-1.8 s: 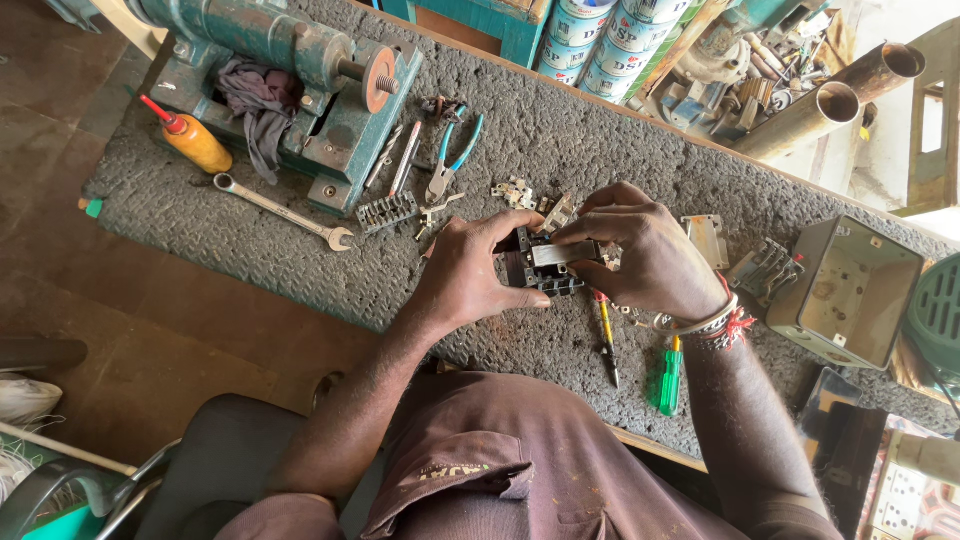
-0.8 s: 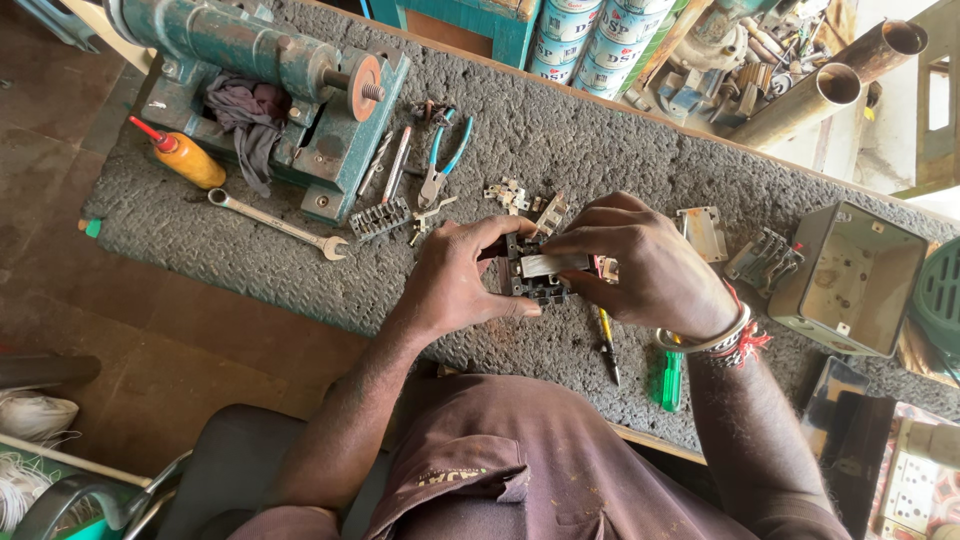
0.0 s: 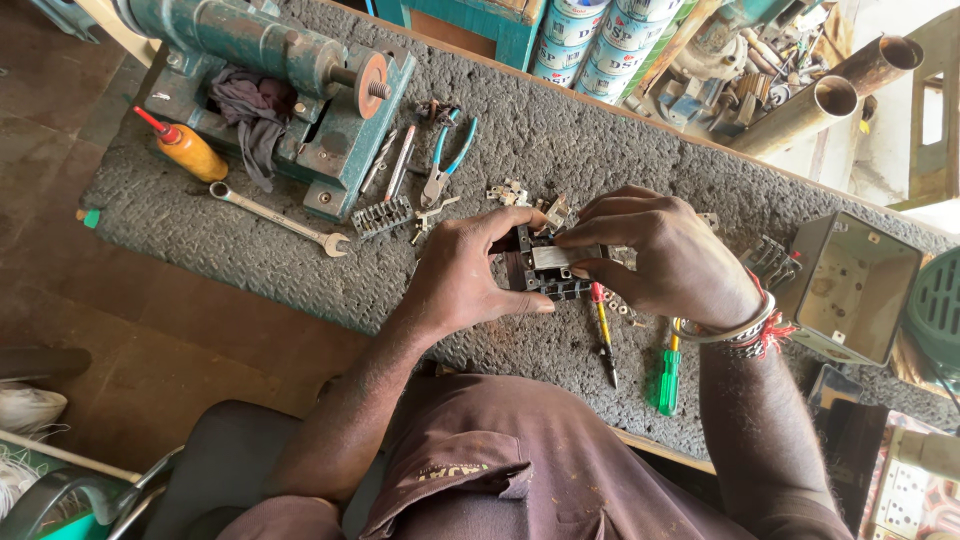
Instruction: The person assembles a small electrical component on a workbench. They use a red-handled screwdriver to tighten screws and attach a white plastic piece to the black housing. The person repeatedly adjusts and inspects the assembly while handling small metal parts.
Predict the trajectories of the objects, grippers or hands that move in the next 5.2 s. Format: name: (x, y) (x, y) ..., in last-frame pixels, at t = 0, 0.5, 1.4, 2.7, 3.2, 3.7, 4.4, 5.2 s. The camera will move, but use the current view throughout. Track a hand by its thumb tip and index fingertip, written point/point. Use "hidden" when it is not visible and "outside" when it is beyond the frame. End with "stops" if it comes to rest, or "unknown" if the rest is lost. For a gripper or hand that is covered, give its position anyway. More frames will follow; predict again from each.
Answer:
black contactor housing with metal core: (555, 262) (556, 258) (571, 251) (538, 266) (549, 292) (551, 305) (555, 293) (555, 296)
red-handled screwdriver with yellow shaft: (600, 309) (600, 309) (600, 309) (760, 247) (741, 265) (757, 257) (736, 260) (726, 258)
left hand: (548, 307)/(541, 220) (551, 306)/(535, 213) (557, 302)/(548, 226) (490, 241)/(552, 210) (491, 266)/(563, 245) (519, 295)/(577, 253) (525, 265)/(580, 231) (527, 265)/(583, 235)
right hand: (572, 270)/(553, 239) (599, 242)/(581, 218) (594, 324)/(605, 328) (712, 250)/(712, 233) (694, 270)/(693, 249) (711, 272)/(704, 260) (696, 269)/(692, 255) (679, 267)/(679, 251)

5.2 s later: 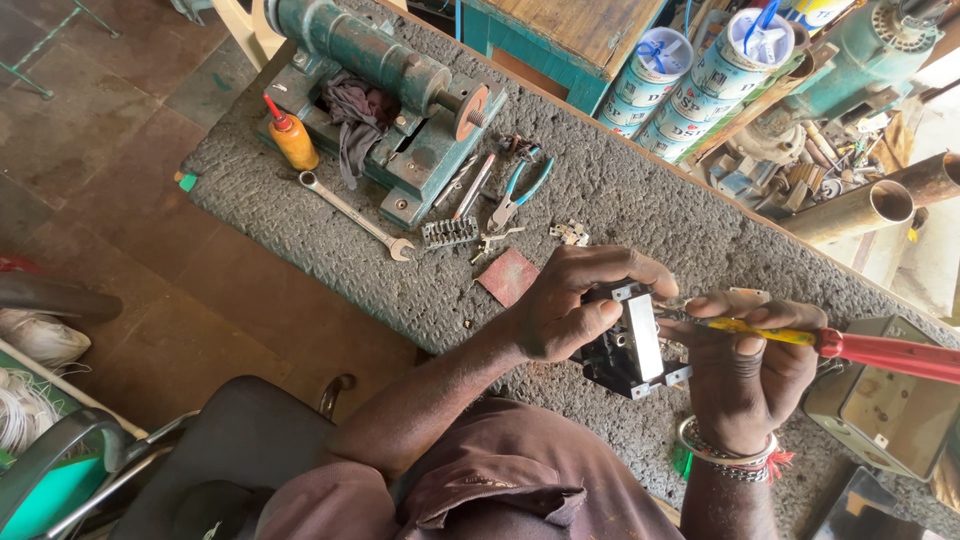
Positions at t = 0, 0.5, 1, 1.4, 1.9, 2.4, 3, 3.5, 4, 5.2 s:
black contactor housing with metal core: (631, 341) (630, 339) (621, 322) (618, 320) (618, 318) (622, 322) (625, 310) (621, 308) (619, 303) (638, 295)
red-handled screwdriver with yellow shaft: (799, 337) (826, 370) (678, 464) (674, 426) (665, 408) (730, 467) (775, 465) (734, 425) (738, 419) (854, 303)
left hand: (617, 306)/(664, 289) (606, 303)/(658, 288) (573, 322)/(647, 276) (568, 318)/(640, 272) (569, 318)/(644, 277) (568, 311)/(641, 276) (578, 308)/(629, 259) (566, 309)/(622, 253) (573, 304)/(618, 250) (619, 305)/(637, 267)
right hand: (753, 337)/(752, 321) (778, 363)/(780, 347) (648, 410)/(658, 401) (636, 371)/(649, 370) (631, 368)/(646, 362) (675, 421)/(688, 405) (703, 431)/(711, 406) (702, 378)/(706, 370) (696, 385)/(701, 371) (798, 295)/(815, 271)

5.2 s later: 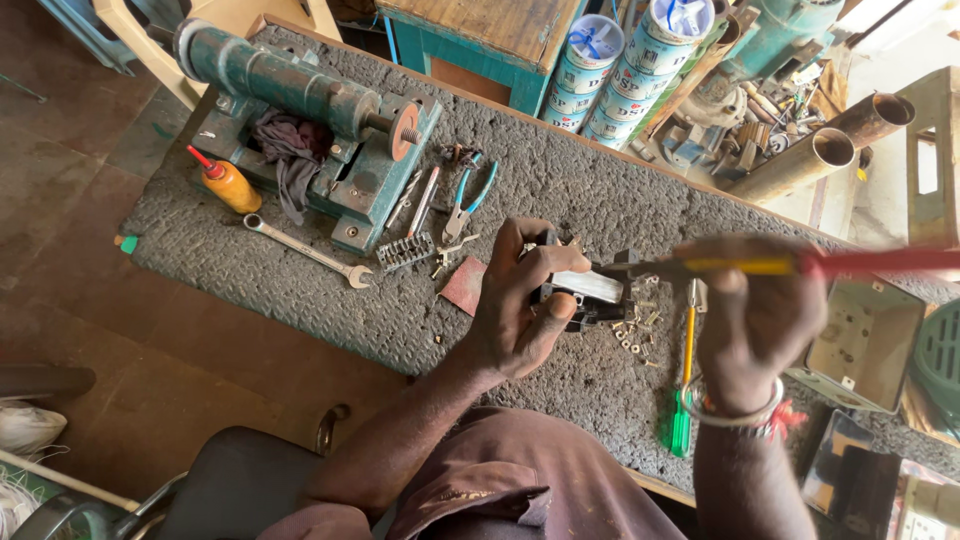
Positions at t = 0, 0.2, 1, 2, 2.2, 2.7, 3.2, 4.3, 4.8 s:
black contactor housing with metal core: (582, 289) (583, 292) (595, 303) (599, 315) (593, 311) (594, 294) (594, 292) (597, 298) (600, 298)
red-handled screwdriver with yellow shaft: (780, 266) (744, 221) (698, 203) (666, 195) (733, 214) (741, 419) (692, 414) (674, 442) (701, 398)
left hand: (562, 304)/(579, 261) (578, 301)/(589, 267) (588, 310)/(599, 276) (608, 307)/(597, 287) (600, 304)/(590, 285) stops
right hand: (729, 266)/(741, 240) (698, 242)/(708, 223) (668, 221)/(684, 183) (647, 215)/(649, 205) (700, 240)/(712, 213) (687, 377)/(714, 363) (659, 367)/(670, 367) (642, 392)/(668, 396) (661, 350)/(682, 353)

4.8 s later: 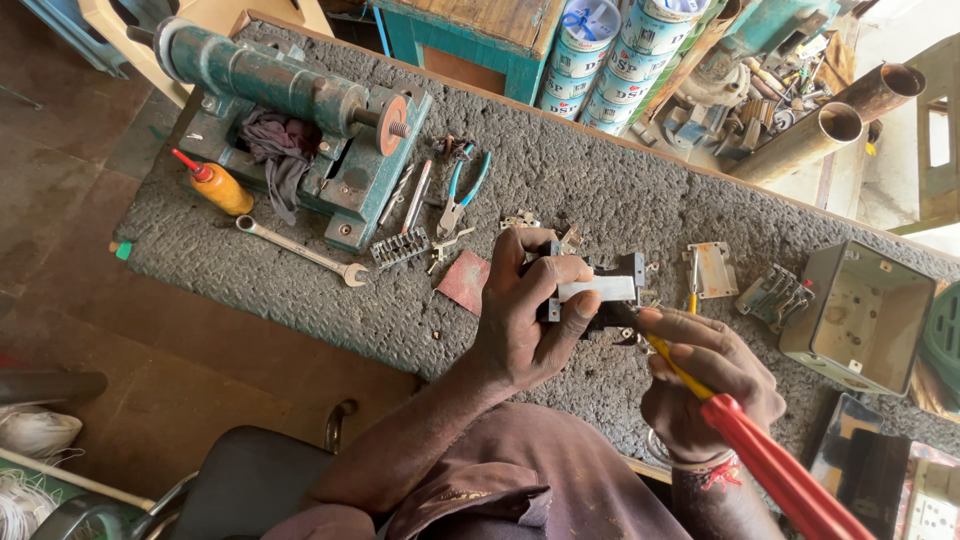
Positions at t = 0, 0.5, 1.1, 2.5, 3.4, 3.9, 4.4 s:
black contactor housing with metal core: (593, 291) (594, 297) (594, 297) (596, 298) (594, 282) (599, 321) (600, 314)
red-handled screwdriver with yellow shaft: (699, 390) (712, 375) (685, 395) (704, 402) (810, 429) (767, 229) (709, 224)
left hand: (592, 300)/(583, 272) (596, 307)/(583, 274) (594, 309)/(583, 276) (594, 301)/(585, 282) (585, 276)/(579, 264) (609, 307)/(608, 289) (611, 289)/(609, 278)
right hand: (658, 342)/(679, 344) (673, 343)/(695, 336) (647, 346)/(677, 351) (663, 351)/(681, 347) (757, 390)/(793, 368) (726, 239)/(734, 228) (674, 245)/(686, 233)

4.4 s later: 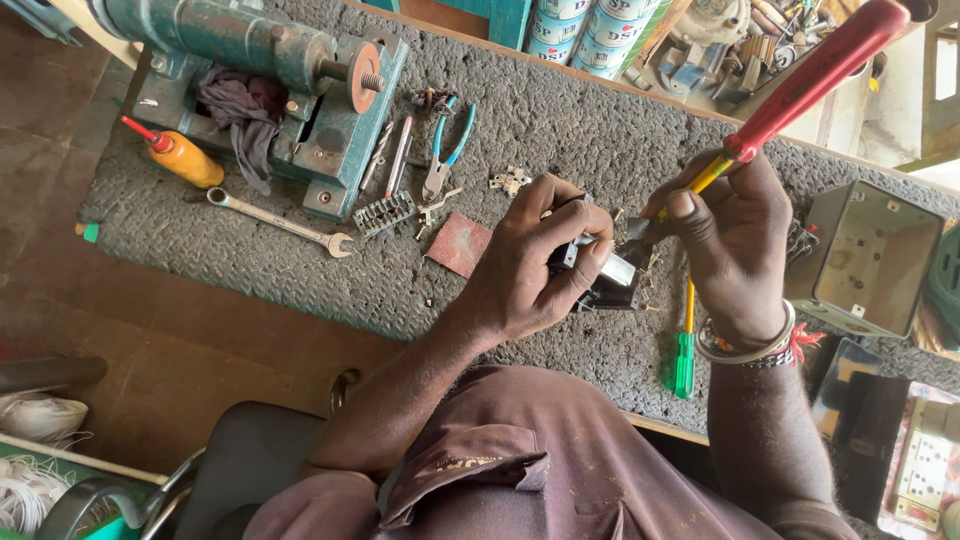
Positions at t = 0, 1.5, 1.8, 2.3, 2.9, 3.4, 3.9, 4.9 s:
red-handled screwdriver with yellow shaft: (714, 170) (694, 199) (692, 205) (706, 203) (752, 195) (819, 286) (811, 307) (815, 334)
left hand: (608, 246)/(606, 234) (596, 257)/(596, 249) (595, 264)/(594, 256) (598, 262)/(596, 254) (596, 259)/(596, 254) (575, 234)/(578, 231) (536, 265)/(576, 214) (544, 255)/(585, 220)
right hand: (675, 194)/(688, 180) (663, 225)/(672, 204) (661, 227)/(672, 203) (671, 223)/(689, 206) (713, 211)/(724, 196) (771, 282)/(815, 267) (783, 297)/(800, 274) (773, 328)/(768, 309)

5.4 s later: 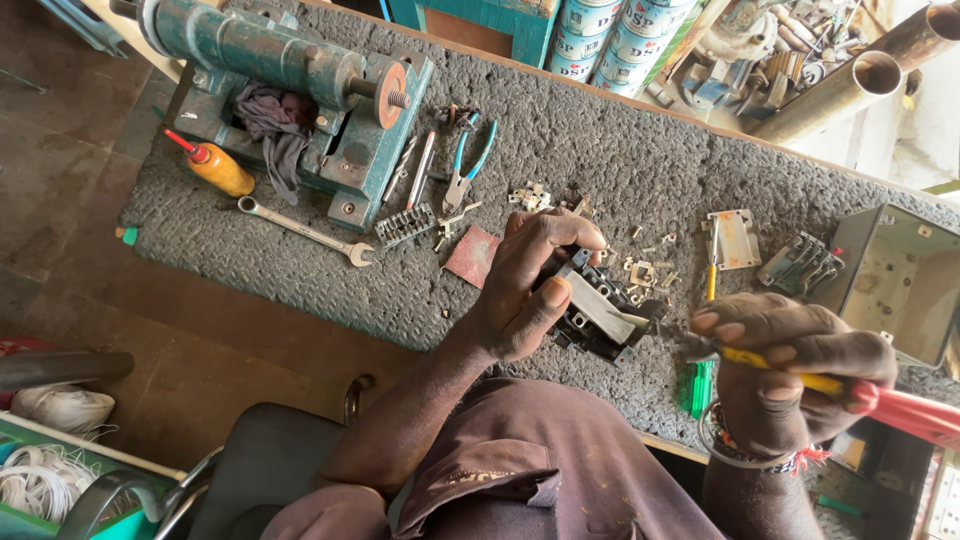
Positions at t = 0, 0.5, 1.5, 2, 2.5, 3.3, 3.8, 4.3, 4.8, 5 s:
black contactor housing with metal core: (598, 306) (594, 301) (586, 298) (587, 291) (572, 282) (602, 302) (618, 324) (616, 320) (617, 307) (622, 324)
red-handled screwdriver with yellow shaft: (825, 384) (824, 379) (816, 376) (798, 371) (791, 297) (833, 271) (829, 256) (881, 392) (921, 411) (864, 301)
left hand: (564, 285)/(595, 242) (561, 274)/(589, 234) (557, 263)/(583, 231) (552, 253)/(576, 224) (538, 252)/(553, 212) (560, 250)/(592, 243) (595, 295)/(614, 263) (578, 307)/(604, 266) (587, 318)/(604, 274) (600, 327)/(615, 300)
right hand: (756, 364)/(772, 345) (773, 356)/(778, 345) (769, 361)/(776, 350) (753, 360)/(762, 348) (777, 278)/(770, 287) (829, 282)/(803, 263) (823, 280)/(783, 274) (905, 424)/(859, 393) (908, 415)/(871, 341) (827, 313)/(814, 287)

